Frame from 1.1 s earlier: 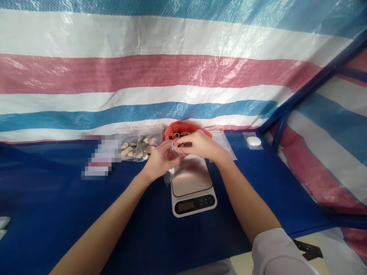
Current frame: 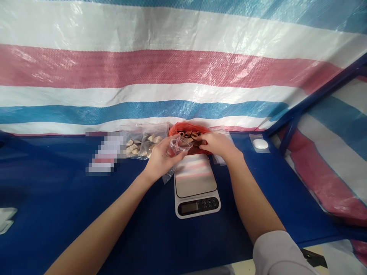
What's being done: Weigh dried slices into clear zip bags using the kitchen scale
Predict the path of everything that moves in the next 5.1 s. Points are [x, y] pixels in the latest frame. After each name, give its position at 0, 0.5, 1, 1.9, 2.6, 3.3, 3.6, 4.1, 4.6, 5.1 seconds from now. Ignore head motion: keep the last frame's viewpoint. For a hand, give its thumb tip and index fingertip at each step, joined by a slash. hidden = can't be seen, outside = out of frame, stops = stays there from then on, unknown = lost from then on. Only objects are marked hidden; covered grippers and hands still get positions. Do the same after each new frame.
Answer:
clear zip bag: [175, 153] [176, 153] [176, 153] [176, 158] [175, 155] [177, 154] [177, 154] [176, 158] [174, 161] [175, 155]
dried slice: hidden hidden [192, 139] [184, 149] hidden hidden hidden hidden hidden hidden
dark dried slice: hidden hidden hidden hidden hidden hidden [198, 142] [191, 142] [183, 147] hidden
left hand: [187, 152]/[182, 136] [186, 152]/[183, 136] [186, 152]/[182, 137] [191, 159]/[190, 142] [186, 153]/[184, 138] [188, 155]/[186, 139] [188, 155]/[186, 139] [190, 157]/[188, 141] [189, 159]/[189, 145] [186, 156]/[183, 139]
right hand: [202, 146]/[198, 142] [195, 145]/[191, 141] [193, 140]/[190, 141] [185, 150]/[183, 154] [203, 141]/[199, 142] [200, 146]/[196, 145] [197, 144]/[193, 144] [190, 147]/[184, 141] [184, 152]/[177, 151] [191, 145]/[185, 142]

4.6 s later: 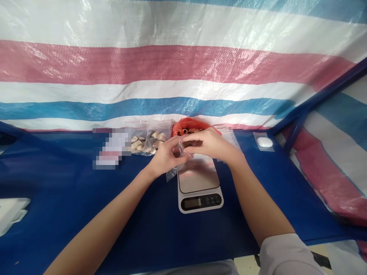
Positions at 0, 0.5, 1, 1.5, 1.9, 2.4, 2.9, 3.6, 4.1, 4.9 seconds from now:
clear zip bag: [178, 157] [178, 151] [173, 150] [168, 147] [167, 146] [169, 147] [172, 150] [177, 153] [176, 155] [173, 151]
dried slice: hidden hidden hidden hidden hidden hidden [193, 135] [182, 143] hidden hidden
left hand: [193, 156]/[193, 142] [189, 152]/[187, 135] [183, 144]/[178, 134] [177, 138]/[172, 129] [177, 138]/[171, 129] [179, 139]/[173, 130] [183, 144]/[178, 132] [189, 153]/[189, 138] [189, 153]/[187, 137] [184, 147]/[178, 132]
right hand: [188, 148]/[181, 148] [195, 141]/[188, 138] [192, 139]/[187, 138] [177, 144]/[174, 136] [180, 143]/[177, 140] [188, 140]/[185, 141] [196, 132]/[191, 132] [187, 140]/[181, 145] unknown

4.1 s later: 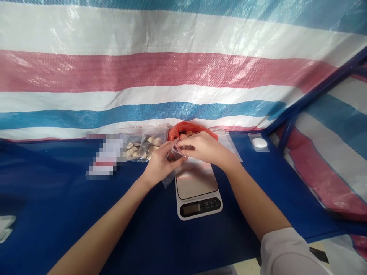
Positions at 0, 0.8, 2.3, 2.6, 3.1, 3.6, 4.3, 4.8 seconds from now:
clear zip bag: [173, 160] [171, 157] [174, 158] [174, 160] [173, 160] [176, 161] [193, 165] [197, 168]
pale dried slice: hidden hidden [189, 141] [180, 154] hidden hidden hidden hidden
left hand: [186, 158]/[184, 142] [181, 152]/[174, 137] [185, 156]/[182, 142] [187, 161]/[187, 143] [186, 160]/[185, 142] [188, 162]/[187, 146] [193, 174]/[191, 150] [189, 179]/[186, 160]

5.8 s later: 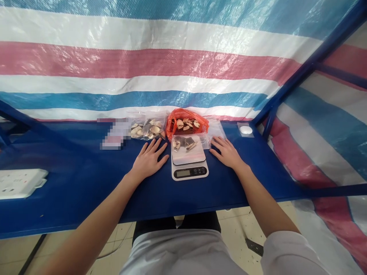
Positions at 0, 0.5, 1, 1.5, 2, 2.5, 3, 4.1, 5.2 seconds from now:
left hand: [167, 155]/[166, 143] [168, 155]/[168, 144] [168, 155]/[167, 144] [168, 152]/[168, 141] [181, 148]/[183, 141] [180, 144]/[182, 139] [190, 130]/[192, 129] [179, 127]/[180, 132] [176, 130]/[175, 134]

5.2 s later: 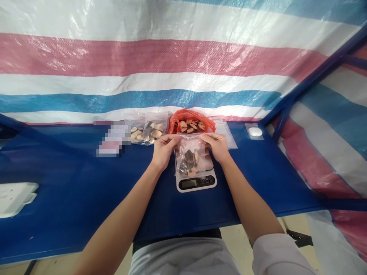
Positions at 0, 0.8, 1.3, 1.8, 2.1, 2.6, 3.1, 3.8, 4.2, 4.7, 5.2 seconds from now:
left hand: [181, 136]/[180, 139] [181, 136]/[180, 138] [183, 139]/[182, 141] [186, 140]/[184, 140] [187, 141]/[185, 141] [191, 139]/[190, 140] [192, 140]/[190, 141] [190, 140]/[188, 142] stops

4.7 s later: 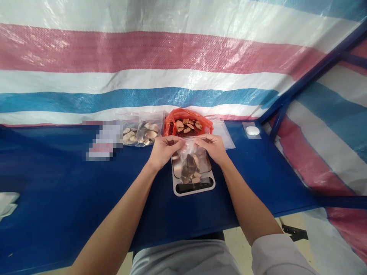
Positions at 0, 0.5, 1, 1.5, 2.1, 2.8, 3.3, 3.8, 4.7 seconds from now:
clear zip bag: [192, 162] [191, 162] [190, 163] [189, 161] [191, 157] [190, 157] [189, 158] [191, 157] [161, 138]
left hand: [188, 141]/[185, 145] [187, 143]/[185, 145] [189, 143]/[186, 143] [193, 142]/[189, 141] [191, 139]/[187, 139] [192, 139]/[189, 139] [193, 139]/[190, 139] [190, 138]/[188, 139] [148, 117]/[150, 122]
right hand: [194, 140]/[193, 142] [194, 141]/[192, 142] [192, 141]/[191, 142] [195, 139]/[195, 143] [196, 136]/[195, 139] [198, 136]/[197, 141] [198, 137]/[196, 139] [197, 136]/[196, 137] [167, 131]/[167, 131]

